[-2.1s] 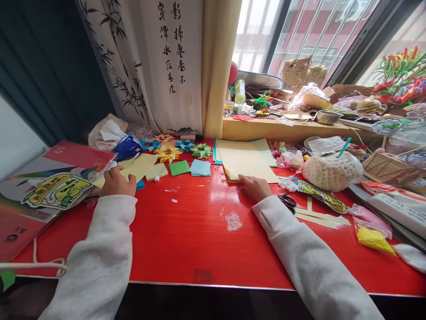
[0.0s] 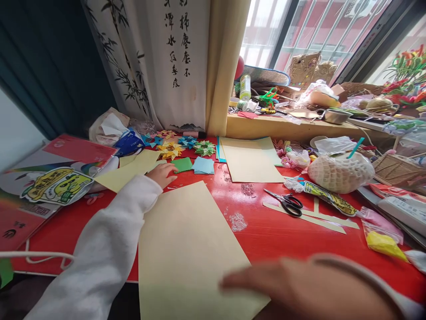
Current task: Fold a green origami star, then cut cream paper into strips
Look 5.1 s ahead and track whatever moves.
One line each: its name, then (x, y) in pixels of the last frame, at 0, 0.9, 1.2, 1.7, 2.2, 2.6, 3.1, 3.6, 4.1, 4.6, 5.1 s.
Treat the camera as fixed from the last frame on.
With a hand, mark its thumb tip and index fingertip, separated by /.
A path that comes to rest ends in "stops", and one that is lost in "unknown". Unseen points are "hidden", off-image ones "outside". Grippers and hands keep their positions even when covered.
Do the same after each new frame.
large cream paper sheet: (188, 249) (188, 249) (188, 249) (188, 249) (188, 249) (188, 249) (188, 249) (188, 249) (188, 249) (190, 249) (195, 243)
stack of light blue paper squares: (204, 165) (205, 163) (207, 157) (209, 163) (209, 163) (208, 164) (205, 162) stops
left hand: (178, 176)/(179, 171) (201, 168)/(200, 166) (198, 159)/(199, 153) (201, 166)/(203, 150) (201, 165)/(206, 153) (200, 165)/(206, 153) (198, 161)/(196, 152) (191, 165)/(199, 159) (190, 163)/(201, 156) (185, 195)/(179, 189) (190, 179)/(191, 176)

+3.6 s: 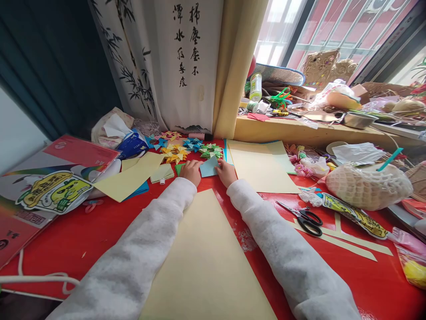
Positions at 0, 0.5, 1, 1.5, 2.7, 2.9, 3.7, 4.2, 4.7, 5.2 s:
large cream paper sheet: (203, 260) (203, 260) (195, 277) (201, 269) (212, 256) (217, 251) (231, 222) (230, 218) stops
left hand: (196, 171)/(205, 165) (196, 170)/(208, 162) (190, 206)/(183, 198) (195, 187)/(196, 184) (175, 269)/(176, 270) (205, 228)/(198, 233) (222, 203)/(217, 204) stops
right hand: (216, 167)/(215, 161) (245, 124)/(236, 123) (219, 265)/(212, 222) (224, 263)/(217, 225) outside/(256, 282) outside/(262, 280) (260, 315)/(255, 280) outside/(255, 286) outside/(256, 287) outside/(257, 286)

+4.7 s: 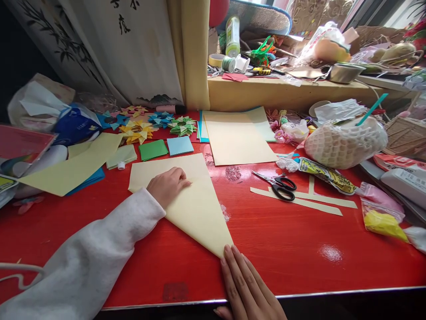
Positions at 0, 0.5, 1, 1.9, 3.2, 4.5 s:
large cream paper sheet: (191, 198) (191, 198) (191, 199) (186, 195) (174, 205) (162, 250)
black-handled scissors: (279, 186) (279, 186) (279, 186) (279, 186) (279, 186) (285, 164)
left hand: (190, 181)/(183, 182) (190, 181)/(183, 182) (191, 181)/(183, 182) (207, 290)/(217, 250) (134, 221)/(125, 198) (155, 210)/(161, 194)
right hand: (211, 314)/(219, 262) (215, 319)/(221, 261) outside/(220, 260) outside/(221, 262) outside (285, 176)/(288, 154)

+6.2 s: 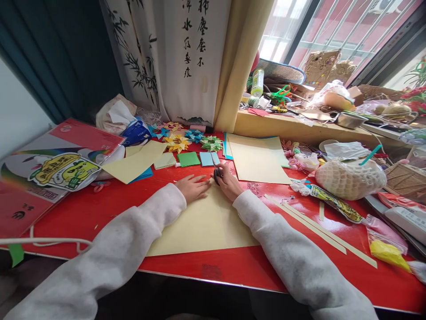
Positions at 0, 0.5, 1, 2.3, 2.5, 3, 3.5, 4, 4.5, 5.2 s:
large cream paper sheet: (203, 224) (203, 223) (200, 224) (205, 222) (210, 212) (200, 190) (195, 174) (202, 187) (200, 173) (205, 193)
black-handled scissors: (217, 172) (217, 172) (217, 172) (226, 167) (237, 158) (248, 187) (239, 207) (236, 204) (250, 188) (260, 188)
left hand: (207, 195)/(213, 186) (152, 247)/(171, 232) unknown
right hand: (218, 177)/(216, 166) (217, 177)/(215, 167) (218, 177)/(216, 167) (225, 172)/(224, 164) (235, 163)/(236, 154) (243, 195)/(237, 192) (236, 218)/(232, 219) (233, 213)/(227, 215) (249, 194)/(241, 190) (246, 189)/(249, 182)

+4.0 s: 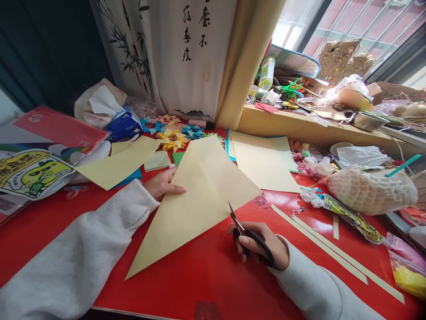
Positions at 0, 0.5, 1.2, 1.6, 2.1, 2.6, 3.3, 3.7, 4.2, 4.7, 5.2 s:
large cream paper sheet: (198, 196) (198, 178) (202, 202) (207, 199) (215, 191) (214, 170) (225, 161) (229, 162) (228, 160) (226, 161) (230, 166)
black-handled scissors: (243, 233) (261, 210) (271, 206) (277, 205) (286, 203) (295, 200) (259, 224) (259, 222) stops
left hand: (189, 189)/(194, 169) (188, 187)/(191, 181) (193, 191)/(192, 173) (193, 208)/(199, 180) (194, 210)/(201, 181) (186, 189)/(192, 166) (188, 189)/(193, 160) (190, 193)/(196, 163) (190, 193)/(196, 163) (189, 193)/(194, 162) (192, 197)/(199, 167)
right hand: (237, 240)/(228, 236) (258, 216)/(247, 205) (253, 203)/(255, 193) (259, 201)/(262, 191) (265, 198)/(270, 187) (279, 193)/(275, 189) (249, 227)/(238, 220) (249, 225)/(239, 219) (246, 222)/(245, 227) (244, 223)/(251, 232) (244, 219)/(250, 231)

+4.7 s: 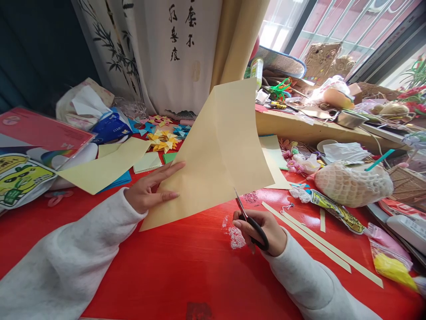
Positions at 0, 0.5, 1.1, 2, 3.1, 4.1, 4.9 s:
large cream paper sheet: (216, 161) (220, 165) (218, 172) (209, 203) (203, 199) (204, 203) (201, 205)
black-handled scissors: (246, 220) (247, 218) (248, 220) (274, 203) (246, 231) (242, 230) (240, 229)
left hand: (178, 194)/(183, 163) (182, 198)/(189, 168) (185, 202)/(193, 172) (197, 207)/(201, 198) (195, 206)/(198, 196) (197, 213)/(202, 203) (195, 212)/(201, 201)
right hand: (233, 221)/(240, 230) (233, 218)/(240, 229) (232, 218)/(237, 228) (254, 202)/(263, 192) (236, 240)/(239, 247) (226, 239)/(240, 246) (223, 236)/(239, 246)

